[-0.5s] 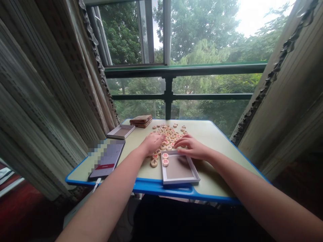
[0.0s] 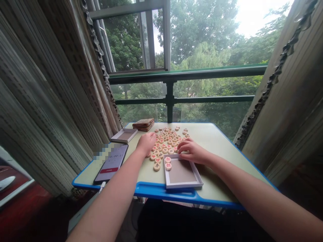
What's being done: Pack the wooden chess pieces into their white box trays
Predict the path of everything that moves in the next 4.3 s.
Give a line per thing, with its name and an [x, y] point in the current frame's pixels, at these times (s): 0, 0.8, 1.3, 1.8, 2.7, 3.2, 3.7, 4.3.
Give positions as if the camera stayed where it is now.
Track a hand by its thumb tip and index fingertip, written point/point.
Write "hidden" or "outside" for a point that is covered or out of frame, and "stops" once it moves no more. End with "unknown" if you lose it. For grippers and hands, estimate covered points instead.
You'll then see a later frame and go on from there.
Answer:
round wooden chess piece with red character: hidden hidden hidden hidden hidden hidden [162, 133] [164, 151]
left hand: [154, 134]/[157, 136] [147, 142]/[154, 139] [154, 139]/[156, 138] [158, 140]/[157, 142] [159, 138]/[162, 136] [161, 137]/[162, 134] [162, 137]/[161, 140] [162, 147]/[159, 141]
right hand: [180, 155]/[178, 156] [176, 145]/[177, 146] [161, 140]/[162, 140] [171, 140]/[172, 143] [163, 139]/[165, 139] [161, 137]/[161, 138] [162, 138]/[165, 139] [165, 158]/[162, 156]

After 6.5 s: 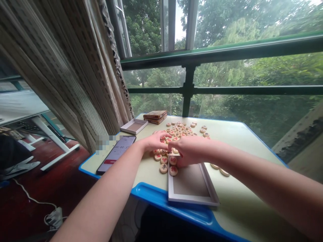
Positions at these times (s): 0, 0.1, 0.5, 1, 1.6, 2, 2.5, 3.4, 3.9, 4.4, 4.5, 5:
left hand: [170, 151]/[171, 137] [170, 152]/[171, 137] [170, 149]/[171, 138] [160, 140]/[167, 128] [161, 132]/[165, 127] [166, 132]/[169, 129] [171, 136]/[172, 135] [175, 144]/[174, 143] [176, 137]/[176, 134] [176, 141]/[174, 140] [175, 139]/[175, 139] [180, 143]/[180, 148]
right hand: [179, 162]/[173, 152] [179, 163]/[173, 153] [180, 160]/[174, 155] [181, 155]/[181, 151] [195, 155]/[192, 158] [206, 142]/[197, 140] [191, 157]/[189, 153] [196, 154]/[193, 158] [198, 152]/[195, 156] [213, 147]/[208, 146] [215, 148]/[210, 146] [204, 150]/[204, 150]

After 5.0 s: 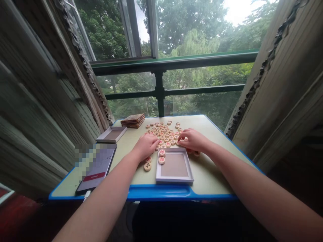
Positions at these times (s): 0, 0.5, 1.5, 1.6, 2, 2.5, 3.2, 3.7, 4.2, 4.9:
left hand: [160, 141]/[161, 146] [156, 140]/[157, 143] [153, 144]/[160, 142] [153, 142]/[159, 137] [152, 133]/[154, 134] [144, 129]/[145, 137] [151, 132]/[150, 141] [168, 145]/[162, 153] [164, 143]/[160, 152] [165, 148]/[164, 147]
right hand: [179, 142]/[179, 142] [178, 141]/[179, 140] [181, 135]/[181, 136] [183, 134]/[183, 135] [183, 137]/[184, 138] [180, 136]/[181, 135] [180, 136]/[178, 136] [185, 137]/[182, 137] [189, 135]/[188, 136] [184, 138]/[185, 139]

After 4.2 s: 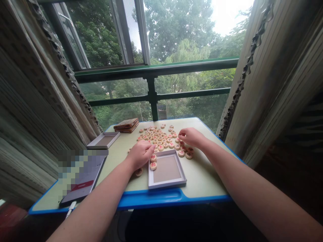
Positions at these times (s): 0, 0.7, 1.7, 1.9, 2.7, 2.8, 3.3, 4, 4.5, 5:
round wooden chess piece with red character: hidden [177, 141] [163, 165] [162, 166] [151, 165] stops
left hand: [155, 146]/[151, 155] [156, 151]/[156, 150] [149, 150]/[152, 154] [148, 151]/[151, 155] [148, 148]/[150, 153] [147, 148]/[150, 152] [148, 149]/[150, 154] [148, 148]/[148, 153] stops
right hand: [181, 137]/[180, 138] [176, 140]/[177, 141] [164, 164]/[164, 161] [164, 169]/[164, 164] [154, 165]/[154, 162] [154, 165]/[155, 165] [179, 138]/[179, 139] [173, 137]/[172, 138] [180, 140]/[182, 142] [184, 146]/[183, 145]

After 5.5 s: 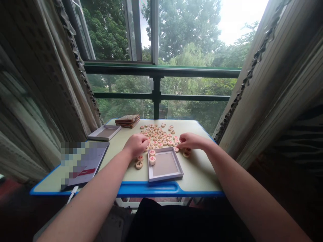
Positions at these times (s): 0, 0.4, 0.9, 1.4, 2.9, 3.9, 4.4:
round wooden chess piece with red character: hidden hidden hidden hidden [153, 137] [160, 147] [159, 167]
left hand: [148, 141]/[145, 148] [150, 141]/[147, 148] [145, 136]/[143, 143] [136, 139]/[141, 133] [156, 137]/[154, 134] [152, 132]/[153, 134] [150, 138]/[149, 142]
right hand: [179, 146]/[183, 146] [177, 138]/[182, 141] [179, 137]/[183, 141] [179, 137]/[181, 140] [165, 144]/[160, 139] [160, 151]/[160, 152] [163, 168]/[162, 167]

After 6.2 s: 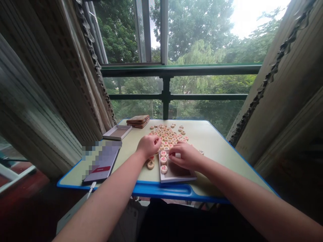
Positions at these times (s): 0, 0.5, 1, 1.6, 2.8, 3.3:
left hand: [160, 139]/[159, 145] [161, 139]/[158, 145] [156, 137]/[156, 137] [150, 135]/[153, 133] [151, 138]/[154, 136] [158, 141]/[159, 138]
right hand: [170, 156]/[169, 158] [170, 159]/[166, 159] [175, 146]/[172, 148] stops

